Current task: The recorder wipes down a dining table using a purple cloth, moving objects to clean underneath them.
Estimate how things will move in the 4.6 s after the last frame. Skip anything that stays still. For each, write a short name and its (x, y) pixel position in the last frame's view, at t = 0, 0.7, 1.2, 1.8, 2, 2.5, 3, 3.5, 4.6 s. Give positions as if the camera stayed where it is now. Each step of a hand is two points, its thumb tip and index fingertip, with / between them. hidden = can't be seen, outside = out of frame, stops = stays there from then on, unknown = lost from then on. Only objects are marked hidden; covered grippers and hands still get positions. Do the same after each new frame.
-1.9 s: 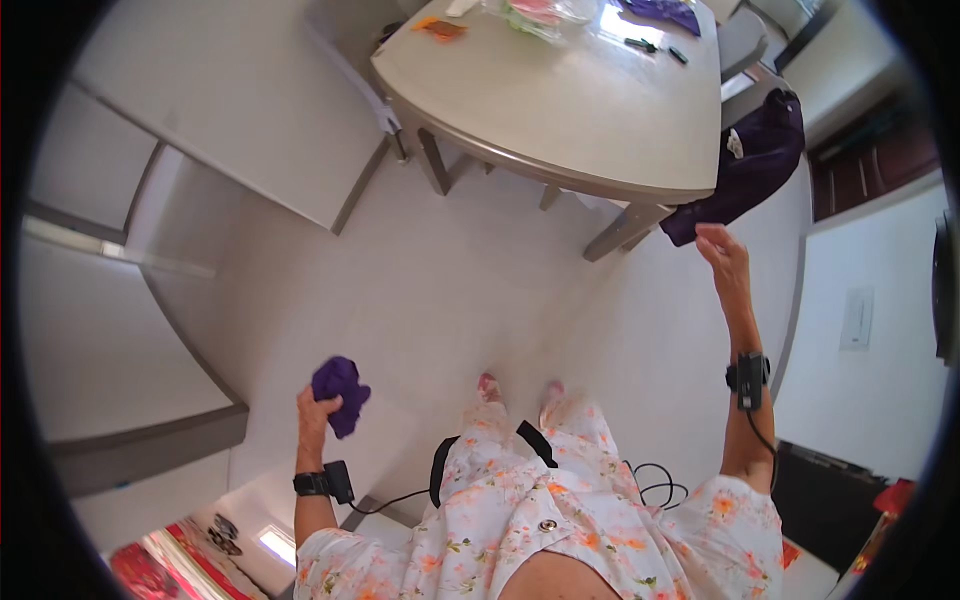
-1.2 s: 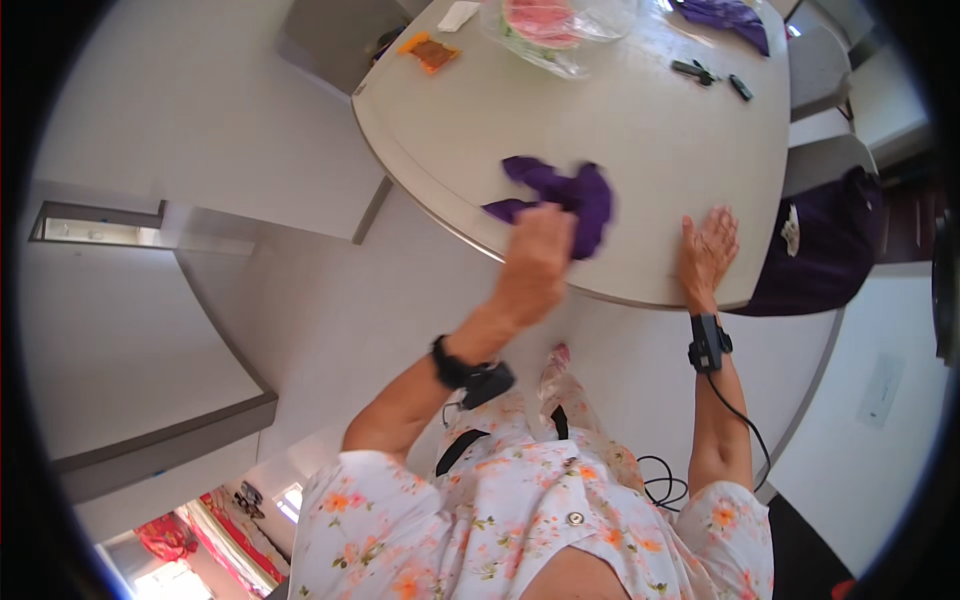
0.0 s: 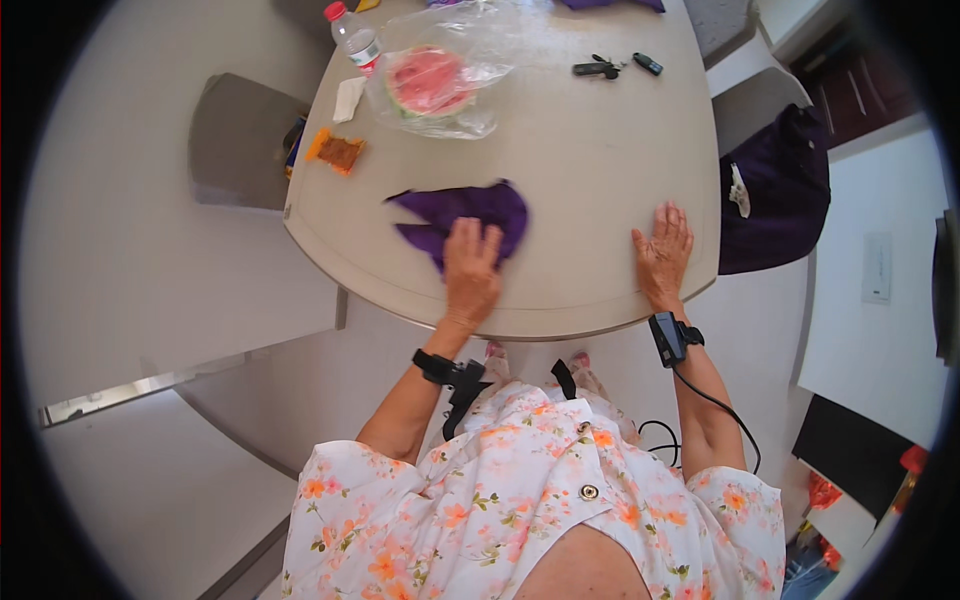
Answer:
dark purple cloth: (473, 219) (560, 132) (576, 167) (578, 207) (499, 208) (552, 249) (568, 176) (556, 230) (542, 161)
left hand: (487, 263)/(490, 227) (580, 161)/(586, 137) (566, 200)/(584, 175) (562, 247)/(584, 225) (491, 252)/(500, 219) (538, 295)/(565, 269) (557, 210)/(583, 183) (545, 270)/(568, 246) (540, 198)/(553, 166)
right hand: (635, 231)/(664, 206) (623, 234)/(648, 209) (623, 239)/(648, 214) (621, 239)/(645, 214) (621, 239)/(643, 213) (619, 241)/(643, 215) (607, 237)/(631, 209) (620, 240)/(640, 213) (616, 238)/(638, 214)

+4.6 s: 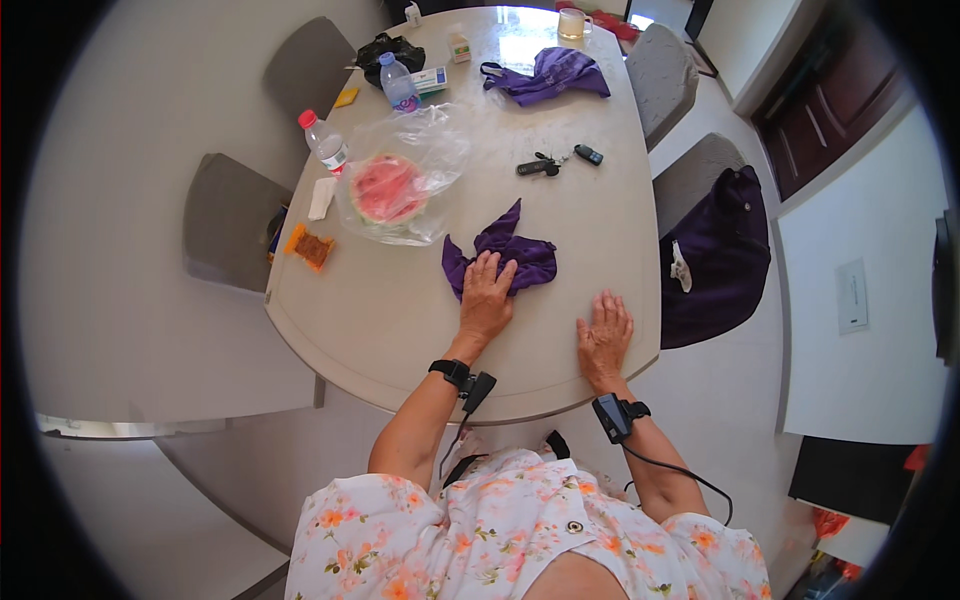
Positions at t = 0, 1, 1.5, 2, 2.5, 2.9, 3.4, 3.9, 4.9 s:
dark purple cloth: (502, 256) (499, 262) (579, 238) (580, 240) (580, 240) (580, 240) (580, 240) (580, 240) (591, 227)
keys with black fob: (554, 163) (554, 163) (554, 163) (563, 160) (528, 167) (468, 201) (392, 299) (363, 314) (363, 314)
left hand: (503, 292)/(512, 261) (498, 298)/(511, 265) (582, 276)/(595, 244) (543, 174)/(546, 156) (507, 187)/(508, 170) (448, 242)/(449, 227) (368, 338)/(367, 322) (549, 287)/(553, 245) (596, 259)/(597, 239)
right hand: (580, 323)/(599, 297) (611, 280)/(636, 256) stops

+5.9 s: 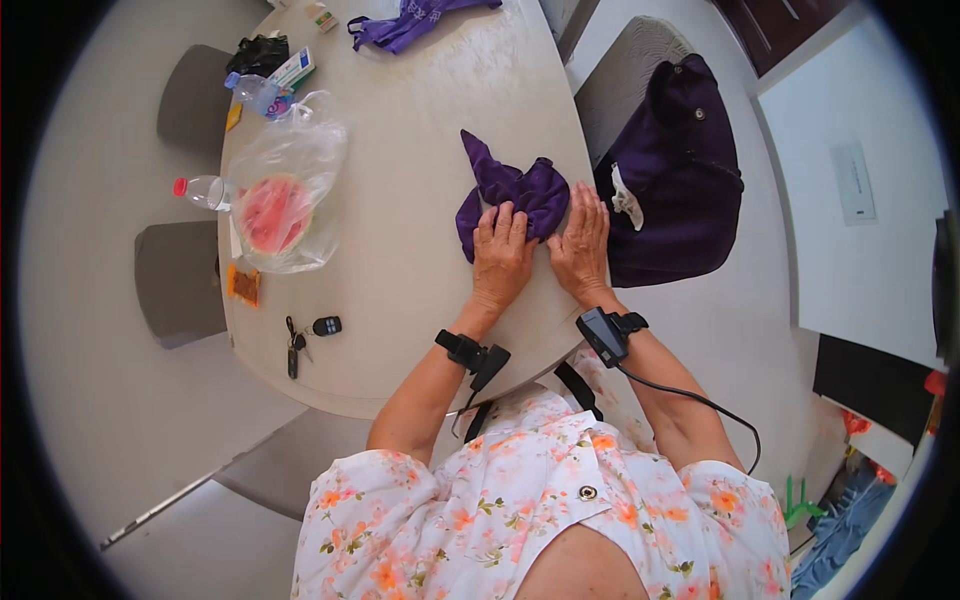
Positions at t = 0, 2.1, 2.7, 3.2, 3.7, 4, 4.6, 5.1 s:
dark purple cloth: (513, 198) (505, 123) (502, 125) (503, 122) (498, 83) (502, 73) (503, 81) (503, 85)
left hand: (529, 240)/(521, 212) (513, 157)/(501, 128) (504, 165)/(491, 133) (514, 174)/(495, 139) (512, 135)/(490, 106) (523, 140)/(495, 99) (522, 166)/(484, 131) (489, 253)/(446, 244)
right hand: (554, 236)/(575, 187) (769, 300)/(762, 294) (775, 205)/(767, 203) (734, 94)/(723, 92) (682, 26)/(673, 26) (669, 10)/(662, 11) (705, 61)/(701, 66) (689, 52)/(685, 57)

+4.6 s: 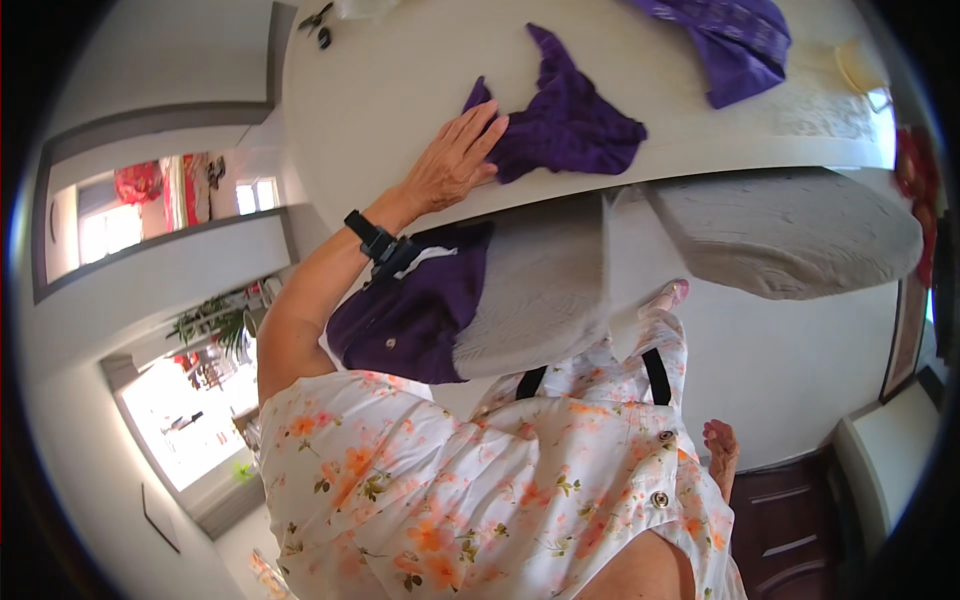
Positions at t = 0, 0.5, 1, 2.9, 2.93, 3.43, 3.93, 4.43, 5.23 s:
light purple printed bag: (727, 37) (727, 37) (727, 37) (716, 44) (724, 43) (744, 72) (742, 68) outside (359, 45)
left hand: (492, 167)/(506, 117) (392, 153)/(381, 115) (278, 202)/(264, 188) outside outside (738, 85)/(718, 15) (708, 43)/(715, 33) outside (337, 68)/(313, 74)
right hand: (708, 431)/(709, 422) (723, 413)/(724, 405) (740, 403)/(740, 392) (864, 217)/(868, 204) (865, 210)/(870, 197) (863, 165)/(874, 155) unknown

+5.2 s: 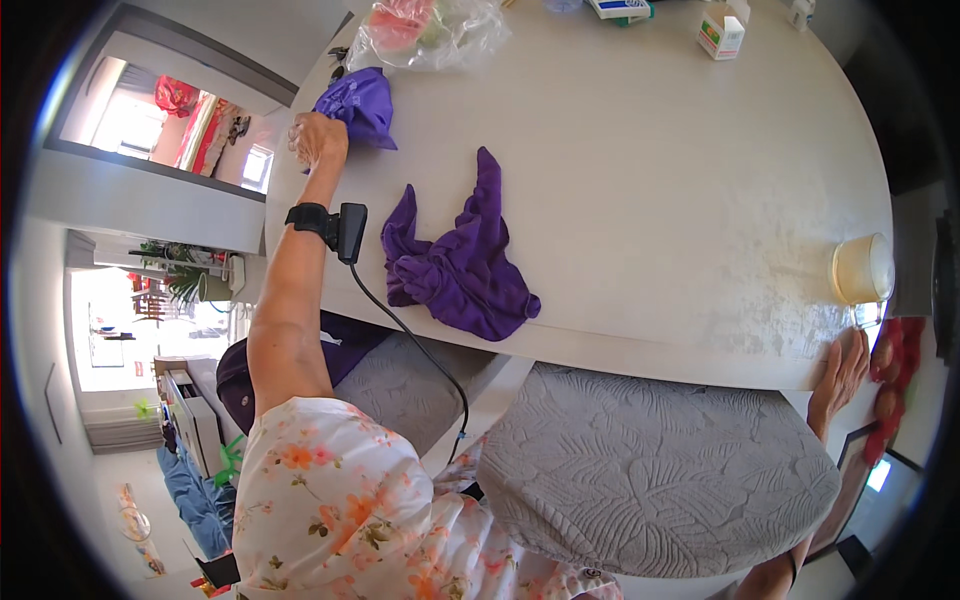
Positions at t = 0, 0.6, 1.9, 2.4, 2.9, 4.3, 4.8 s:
dark purple cloth: (462, 270) (465, 266) (698, 213) (704, 180) (707, 239) (721, 264) (708, 247)
light purple printed bag: (354, 108) (334, 138) stops
clear yellow mug: (861, 271) (861, 271) (861, 271) (861, 271) (861, 271) (829, 207) (785, 168)
left hand: (327, 123)/(307, 120) (482, 303)/(502, 243) (731, 245)/(753, 217) (751, 208)/(752, 178) (735, 292)/(762, 266) (759, 323)/(781, 295) (748, 298)/(753, 280)
right hand: (839, 345)/(857, 329) (833, 343)/(855, 327) (822, 337)/(849, 325) (819, 340)/(848, 325) (818, 341)/(850, 328) (840, 244)/(824, 260) (817, 215)/(800, 205)

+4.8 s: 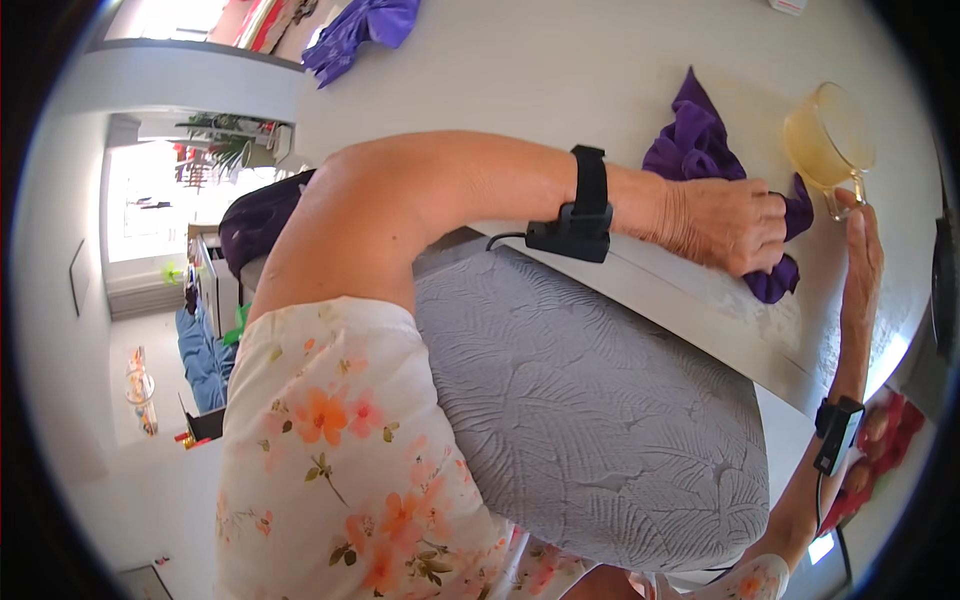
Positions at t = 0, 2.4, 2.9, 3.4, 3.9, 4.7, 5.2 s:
dark purple cloth: (717, 187) (907, 275) (879, 328) (861, 323) (904, 239) (903, 180) (905, 185)
right hand: (854, 210)/(840, 194) (859, 343)/(881, 327) (853, 346)/(887, 333) (853, 352)/(884, 335) (839, 366)/(880, 343) unknown

